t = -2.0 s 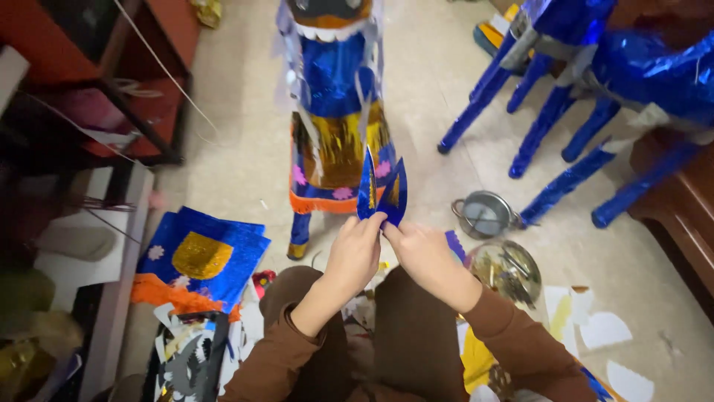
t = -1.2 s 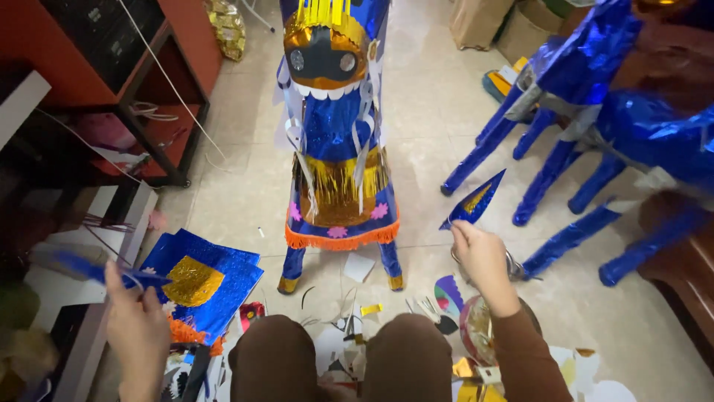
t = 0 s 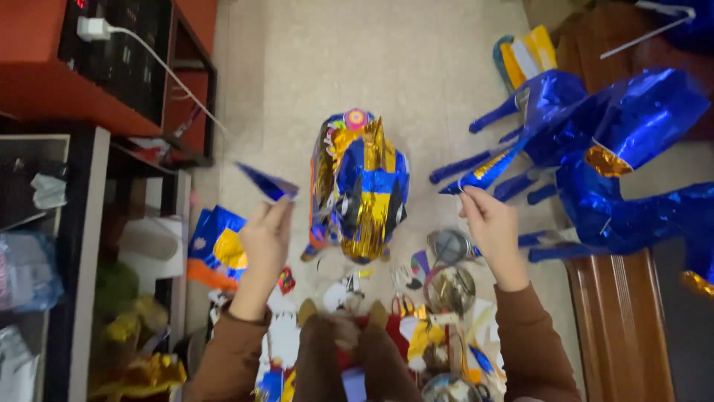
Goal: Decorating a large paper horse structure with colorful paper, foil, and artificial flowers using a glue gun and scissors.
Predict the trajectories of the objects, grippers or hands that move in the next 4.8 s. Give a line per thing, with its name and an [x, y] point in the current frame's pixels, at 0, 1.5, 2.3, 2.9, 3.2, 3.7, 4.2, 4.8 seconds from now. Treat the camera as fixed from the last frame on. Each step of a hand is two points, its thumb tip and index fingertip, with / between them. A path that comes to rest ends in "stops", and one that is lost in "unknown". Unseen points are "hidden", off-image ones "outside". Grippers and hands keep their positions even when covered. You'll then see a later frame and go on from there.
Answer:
blue and gold foil ear: [268, 183] [312, 171] [327, 178] [326, 170] [328, 167] [333, 168] [331, 163] [327, 162]
blue and gold foil ear: [486, 171] [437, 154] [425, 164] [419, 164] [414, 166] [412, 168] [408, 167] [404, 161]
left hand: [291, 205]/[291, 201] [342, 197]/[335, 200] [335, 209]/[344, 186] [336, 204]/[345, 182] [335, 204]/[345, 182] [335, 205]/[345, 181] [340, 204]/[347, 182] [344, 202]/[346, 186]
right hand: [465, 198]/[461, 191] [414, 191]/[408, 187] [402, 203]/[398, 193] [399, 202]/[396, 189] [400, 203]/[394, 186] [402, 206]/[396, 185] [408, 205]/[394, 184] [405, 199]/[391, 182]

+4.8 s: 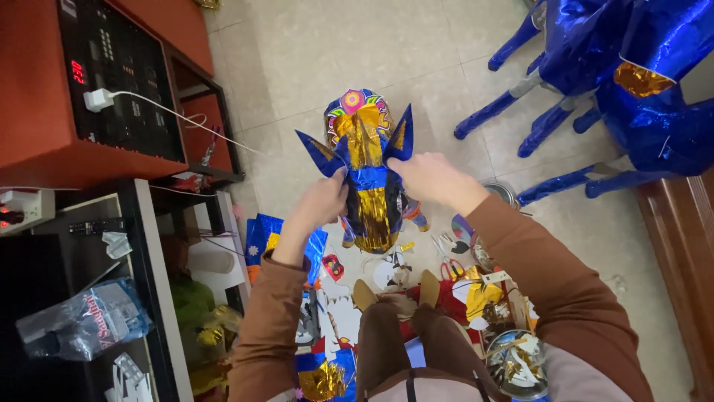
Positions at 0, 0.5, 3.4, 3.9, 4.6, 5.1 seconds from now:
layered yellow and red flower: hidden hidden [226, 307] [408, 283] [428, 288] [429, 286]
left hand: [345, 191]/[345, 175] [343, 174]/[345, 169] [228, 329]/[219, 321] [377, 285]/[386, 268] [427, 292]/[423, 280] [429, 289]/[424, 278]
right hand: [407, 177]/[390, 162] [412, 175]/[395, 158] [404, 234]/[401, 227] [411, 286]/[414, 280] [431, 293]/[434, 289] [448, 282]/[453, 278]

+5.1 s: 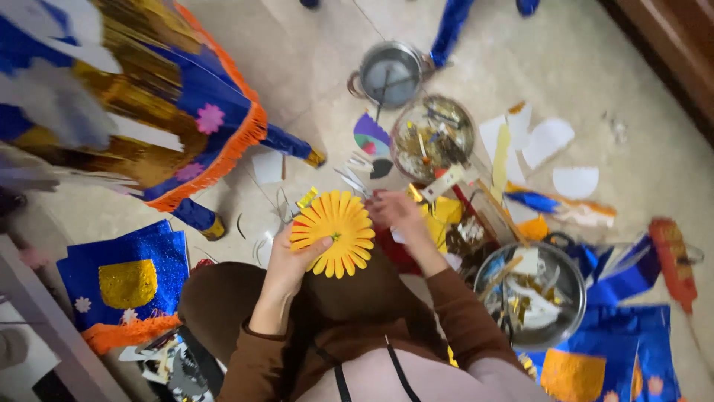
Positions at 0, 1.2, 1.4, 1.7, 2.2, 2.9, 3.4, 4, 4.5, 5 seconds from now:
layered yellow and red flower: [334, 234] [305, 206] [279, 197] [278, 197] [290, 203] [285, 206] [278, 205] [280, 210] [256, 215] [253, 231]
white glue gun: [452, 165] [464, 157] [481, 173] [405, 211] [384, 214] [385, 216] [377, 227] [380, 213] [464, 157] [460, 162]
left hand: [332, 241]/[321, 226] [282, 226]/[290, 213] [260, 220]/[274, 208] [256, 223]/[270, 207] [264, 227]/[278, 214] [256, 229]/[269, 213] [253, 228]/[267, 213] [252, 231]/[266, 215] [231, 236]/[238, 231] [215, 241]/[190, 223]
right hand: [379, 210]/[387, 200] [452, 181]/[470, 175] [456, 199]/[459, 182] [411, 252]/[410, 234] [387, 253]/[384, 236] [387, 257]/[378, 241] [376, 266]/[369, 252] [379, 255]/[374, 242] [454, 161]/[460, 163] [453, 182]/[455, 180]

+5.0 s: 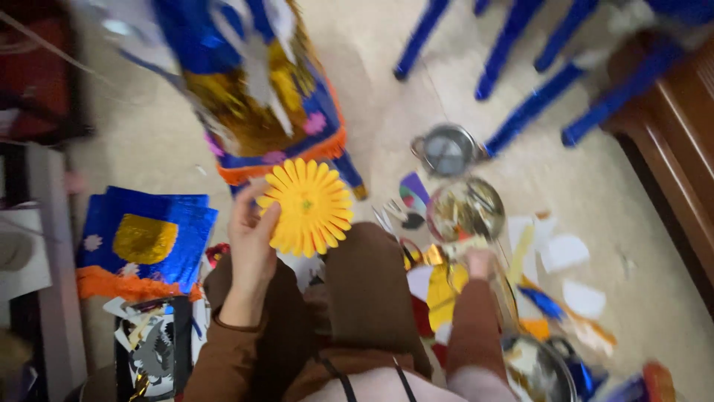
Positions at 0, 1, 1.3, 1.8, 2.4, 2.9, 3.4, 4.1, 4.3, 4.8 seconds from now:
white glue gun: [473, 232] [480, 168] stops
left hand: [273, 201]/[258, 179] outside outside outside outside outside outside outside outside outside
right hand: [463, 247]/[465, 247] [100, 43]/[130, 3] unknown

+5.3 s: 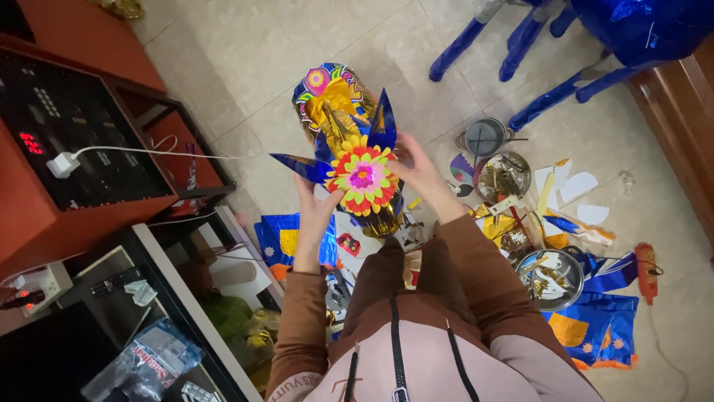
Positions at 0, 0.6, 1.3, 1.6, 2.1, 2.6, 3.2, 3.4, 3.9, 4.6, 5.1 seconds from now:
layered yellow and red flower: [363, 175] [327, 189] stops
decorated blue and gold paper horse: [341, 128] [341, 128] [341, 128] [341, 128] [341, 128] [341, 128] [322, 166] [330, 164] [330, 159] [313, 145] [324, 145]
left hand: [348, 190]/[299, 158] [359, 222]/[348, 195] [368, 237]/[358, 214] [372, 272]/[367, 259] [335, 206]/[286, 203] [350, 291]/[351, 296] [349, 226]/[367, 217] [356, 228]/[374, 219] [328, 223]/[341, 224] [276, 227]/[289, 223] [266, 125]/[282, 126]
right hand: [382, 163]/[391, 131] [382, 209]/[369, 191] [389, 245]/[375, 234] [447, 253]/[447, 245] [437, 253]/[437, 245] [477, 275]/[484, 274] [425, 189]/[422, 186] [420, 162]/[417, 161] [421, 156]/[421, 156] [336, 105]/[336, 111] [335, 151]/[332, 139]

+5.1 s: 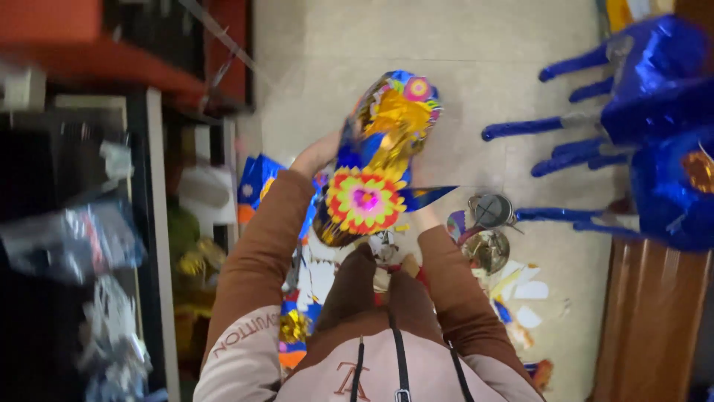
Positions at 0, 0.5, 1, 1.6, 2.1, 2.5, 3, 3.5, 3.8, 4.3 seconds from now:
decorated blue and gold paper horse: [383, 151] [442, 156] [536, 200] [447, 182] stops
gold foil fringe: [266, 371] [266, 371] [266, 371] [266, 371] [266, 371] [266, 371] [266, 371] [266, 371] [221, 357] [214, 337]
left hand: [337, 104]/[349, 110] [373, 140]/[371, 150] [407, 174]/[441, 148] [355, 101]/[346, 96] [252, 250]/[260, 245] [296, 313]/[298, 314] [320, 310]/[301, 292] [269, 329]/[265, 322] [244, 352]/[241, 359] [250, 306]/[249, 307]
right hand: [393, 164]/[391, 147] [415, 161]/[410, 151] [476, 198]/[475, 187] [456, 210]/[453, 207] [375, 303]/[375, 294] [357, 313]/[362, 308] [390, 283]/[395, 285] [380, 280]/[382, 280] [406, 250]/[409, 253] [429, 261]/[430, 262]

